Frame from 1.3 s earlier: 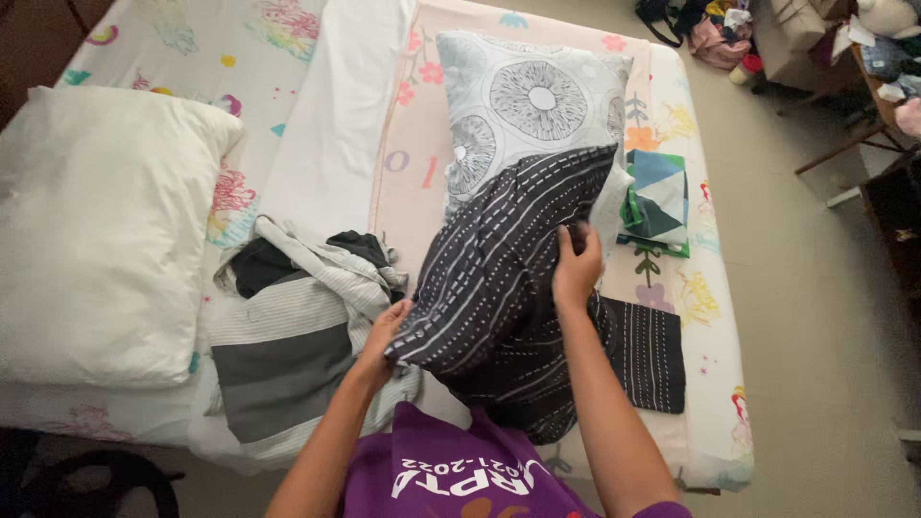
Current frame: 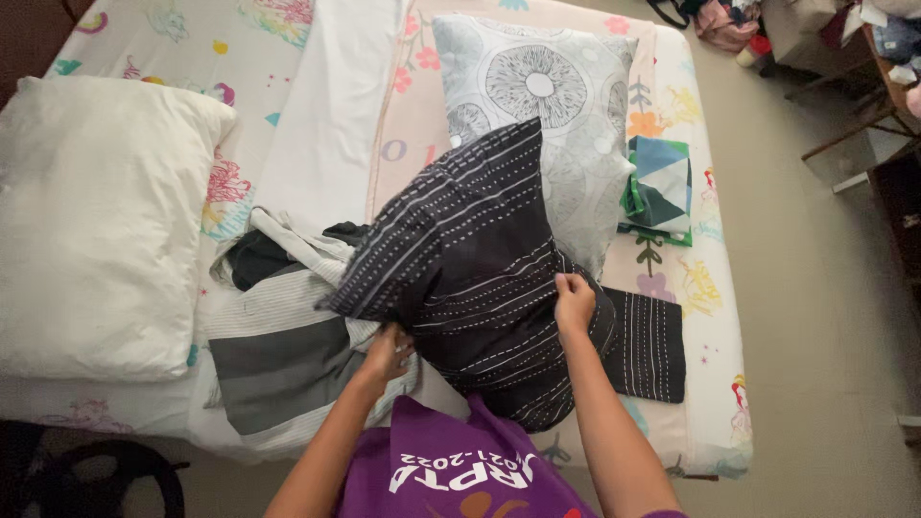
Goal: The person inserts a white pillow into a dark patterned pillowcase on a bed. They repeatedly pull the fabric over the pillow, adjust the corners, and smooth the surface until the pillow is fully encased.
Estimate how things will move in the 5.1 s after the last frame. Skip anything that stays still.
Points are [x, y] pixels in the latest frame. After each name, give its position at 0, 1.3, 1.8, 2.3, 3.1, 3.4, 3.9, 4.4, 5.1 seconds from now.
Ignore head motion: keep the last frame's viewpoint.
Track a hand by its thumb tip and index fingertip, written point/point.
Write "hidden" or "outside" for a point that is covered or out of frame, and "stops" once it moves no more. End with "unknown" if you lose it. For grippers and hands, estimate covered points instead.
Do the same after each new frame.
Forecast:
pillow in black pillowcase with white dashed stripes: [475, 285] [462, 296] [437, 250] [389, 347] [389, 349] [390, 350] [395, 360] stops
left hand: [394, 324]/[400, 327] [465, 296]/[455, 262] [412, 265]/[429, 261] [354, 422]/[359, 390] [389, 317]/[387, 290] [388, 310]/[372, 280] [389, 330]/[368, 297] [386, 343]/[369, 305] [360, 307]/[334, 278]
right hand: [558, 277]/[559, 280] [568, 367]/[566, 365] [597, 311]/[581, 294] [588, 365]/[551, 363] [565, 323]/[559, 320] [522, 332]/[527, 336] [585, 386]/[587, 397] [536, 339]/[544, 345] [538, 359]/[539, 373]

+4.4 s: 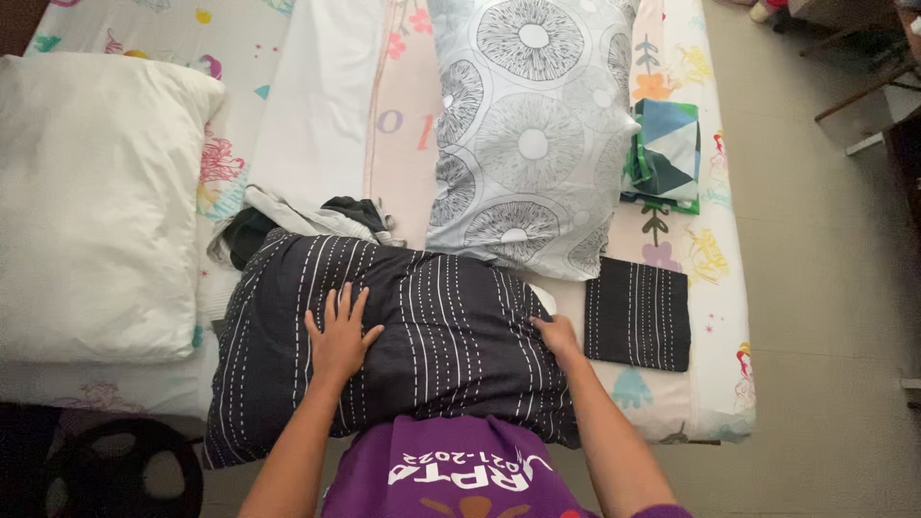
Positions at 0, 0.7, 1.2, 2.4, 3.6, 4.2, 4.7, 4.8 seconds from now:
pillow in black pillowcase with white dashed stripes: [391, 342] [391, 346] [396, 340] [371, 304] [418, 324] [391, 352] stops
left hand: [382, 327]/[363, 289] [354, 291]/[327, 262] [290, 304]/[265, 304] [290, 346]/[231, 342] [359, 292]/[329, 297] [291, 300]/[259, 291] [264, 324]/[234, 354] [253, 313]/[231, 336]
right hand: [535, 319]/[544, 326] [537, 340]/[538, 353] [525, 340]/[520, 308] [542, 296]/[567, 286] [674, 304]/[667, 311] [590, 269]/[593, 265] [553, 337]/[544, 355] [553, 329]/[541, 340]

